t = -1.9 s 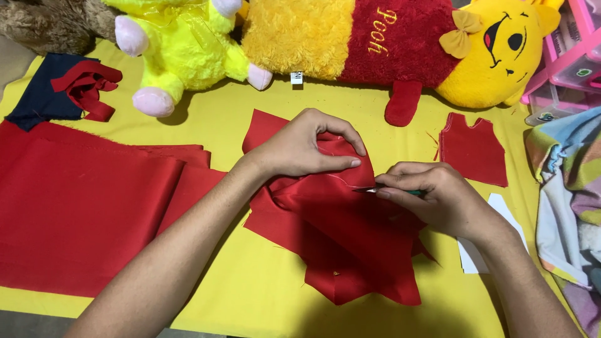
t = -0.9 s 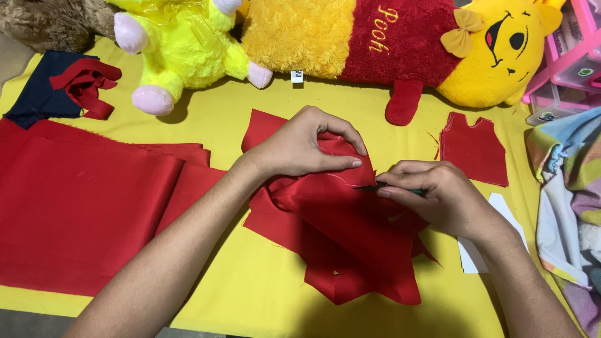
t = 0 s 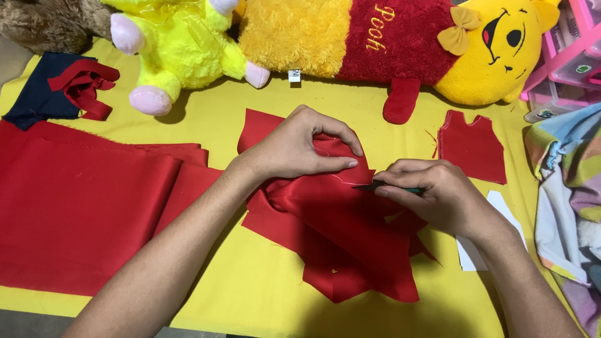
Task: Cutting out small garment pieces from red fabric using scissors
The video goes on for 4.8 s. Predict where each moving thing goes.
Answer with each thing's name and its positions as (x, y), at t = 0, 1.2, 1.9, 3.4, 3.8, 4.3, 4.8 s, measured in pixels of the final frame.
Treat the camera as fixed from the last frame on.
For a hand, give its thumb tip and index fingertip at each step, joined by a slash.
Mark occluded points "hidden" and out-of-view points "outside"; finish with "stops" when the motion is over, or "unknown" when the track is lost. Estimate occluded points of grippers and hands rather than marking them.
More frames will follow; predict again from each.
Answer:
red fabric with chalk outline: (334, 209) (333, 209) (334, 209) (352, 187) (355, 193) (350, 191) (354, 206)
green-handled thread snips: (388, 188) (385, 188) (385, 186) (402, 166) (405, 166) (408, 161) (402, 168)
left hand: (358, 162)/(361, 159) (354, 159)/(360, 157) (354, 163)/(365, 153) (364, 146)/(368, 89) (363, 177)/(375, 99) (350, 128)/(361, 90) (361, 175)/(370, 136)
right hand: (380, 196)/(370, 188) (375, 196)/(364, 184) (378, 189)/(361, 179) (388, 161)/(384, 147) (394, 162)/(381, 153) (389, 166)/(382, 159) (380, 175)/(382, 174)

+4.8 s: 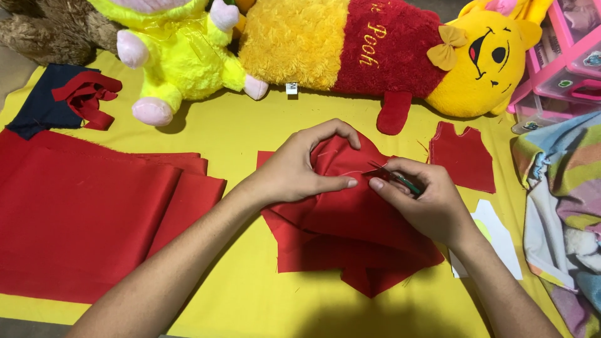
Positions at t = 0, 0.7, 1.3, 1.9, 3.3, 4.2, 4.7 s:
green-handled thread snips: (394, 177) (391, 182) (389, 183) (388, 184) (386, 188) (384, 192) (383, 194)
left hand: (354, 184)/(362, 147) (349, 183)/(364, 150) (349, 194)/(367, 152) (350, 196)/(369, 151) (348, 198)/(370, 157) (345, 201)/(373, 166) (346, 203)/(377, 167)
right hand: (373, 184)/(375, 182) (376, 177)/(364, 165) (377, 183)/(366, 170) (376, 185)/(369, 169) (378, 190)/(369, 174) (377, 194)/(363, 180) (376, 196)/(364, 192)

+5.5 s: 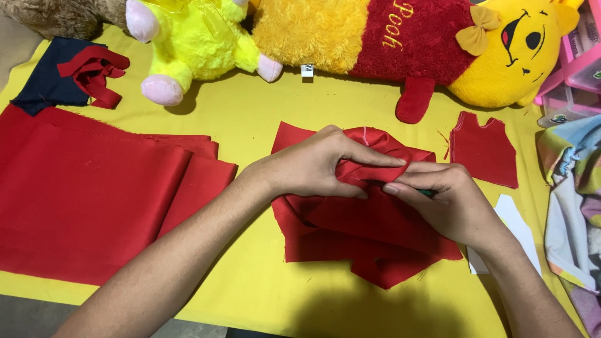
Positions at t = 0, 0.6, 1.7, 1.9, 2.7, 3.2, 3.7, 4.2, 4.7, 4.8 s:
red fabric with chalk outline: (361, 208) (362, 210) (372, 210) (379, 209) (380, 198) (388, 192) (384, 183) (380, 190) (373, 196) (375, 197)
green-handled thread snips: (402, 188) (403, 191) (458, 160) (455, 170) (458, 148) (468, 160) (421, 173) (412, 181) stops
left hand: (361, 195)/(402, 164) (364, 197)/(407, 167) (364, 198)/(411, 126) (367, 209)/(406, 139) (363, 183)/(380, 152) (380, 182)/(397, 149) (370, 163)/(394, 116) (365, 176)/(394, 121) (362, 182)/(391, 124) (362, 181)/(394, 124)
right hand: (387, 190)/(376, 184) (383, 191)/(371, 184) (420, 153)/(439, 157) (414, 160)/(419, 140) (431, 139)/(436, 141) (448, 144)/(451, 139) (405, 175)/(403, 159) (391, 183)/(381, 165) (395, 185)/(387, 164) (396, 185)/(389, 162)

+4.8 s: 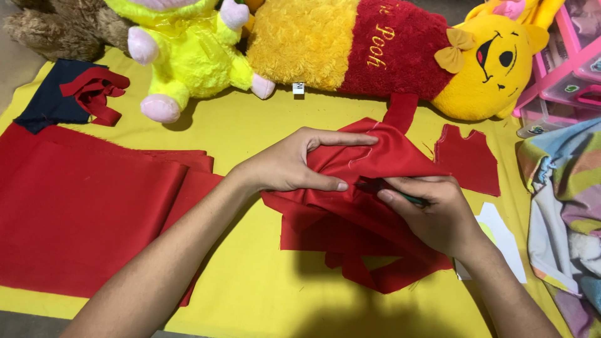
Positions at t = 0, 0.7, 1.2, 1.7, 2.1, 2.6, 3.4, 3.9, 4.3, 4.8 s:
red fabric with chalk outline: (361, 207) (359, 208) (359, 208) (359, 208) (361, 206) (363, 201) (374, 184) stops
green-handled thread snips: (393, 191) (389, 193) (388, 193) (389, 193) (390, 191) (396, 181) (407, 177) (405, 176) stops
left hand: (348, 191)/(376, 137) (348, 197)/(378, 144) (346, 197)/(379, 145) (345, 194)/(380, 141) (349, 192)/(381, 137) (357, 180)/(375, 124) (375, 161)/(363, 104) (378, 166)/(364, 103) (378, 170)/(366, 108) (378, 171)/(368, 108)
right hand: (382, 194)/(375, 173) (378, 197)/(371, 183) (379, 199)/(368, 187) (379, 196)/(368, 185) (382, 195)/(370, 182) (390, 186)/(387, 165) (395, 173)/(390, 155) (394, 174)/(392, 153) (392, 174)/(385, 158) (391, 176)/(385, 158)

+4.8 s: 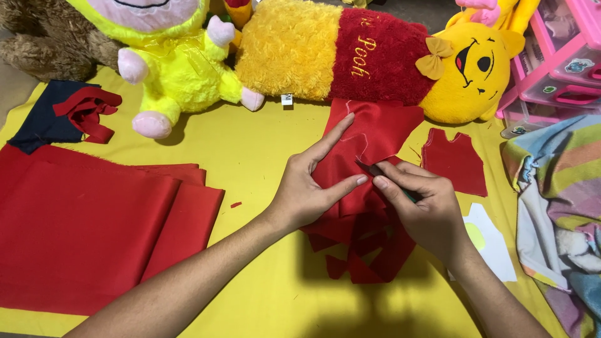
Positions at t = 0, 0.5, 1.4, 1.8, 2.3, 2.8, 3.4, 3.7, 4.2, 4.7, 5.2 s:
red fabric with chalk outline: (363, 194) (362, 194) (363, 196) (362, 196) (362, 196) (350, 186) (349, 190) (351, 198) (351, 225) (351, 207) (343, 200)
green-handled thread snips: (389, 181) (389, 181) (388, 180) (387, 179) (388, 179) (399, 180) (395, 186) (398, 198) (403, 206) (407, 183) (375, 178)
left hand: (363, 177)/(351, 117) (365, 178)/(352, 116) (366, 180)/(353, 118) (366, 179)/(352, 117) (366, 180)/(350, 116) (345, 152)/(329, 97) (348, 160)/(318, 87) (325, 130)/(306, 96) (349, 166)/(341, 102) (349, 165)/(324, 130) (347, 153)/(321, 131)
right hand: (378, 182)/(372, 165) (378, 182)/(373, 165) (378, 181)/(370, 170) (380, 181)/(372, 167) (380, 179)/(370, 169) (390, 178)/(383, 162) (361, 189)/(367, 171) (385, 197)/(385, 195) (395, 211)/(391, 210) (394, 179)/(402, 165) (378, 179)/(363, 163)

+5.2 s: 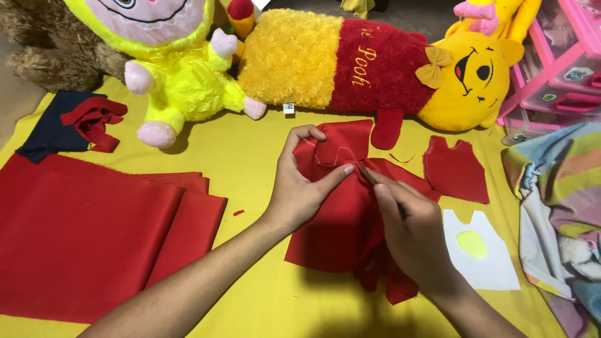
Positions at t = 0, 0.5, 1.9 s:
right hand: (380, 188)/(365, 172) (375, 178)/(363, 202) (373, 184)/(366, 167)

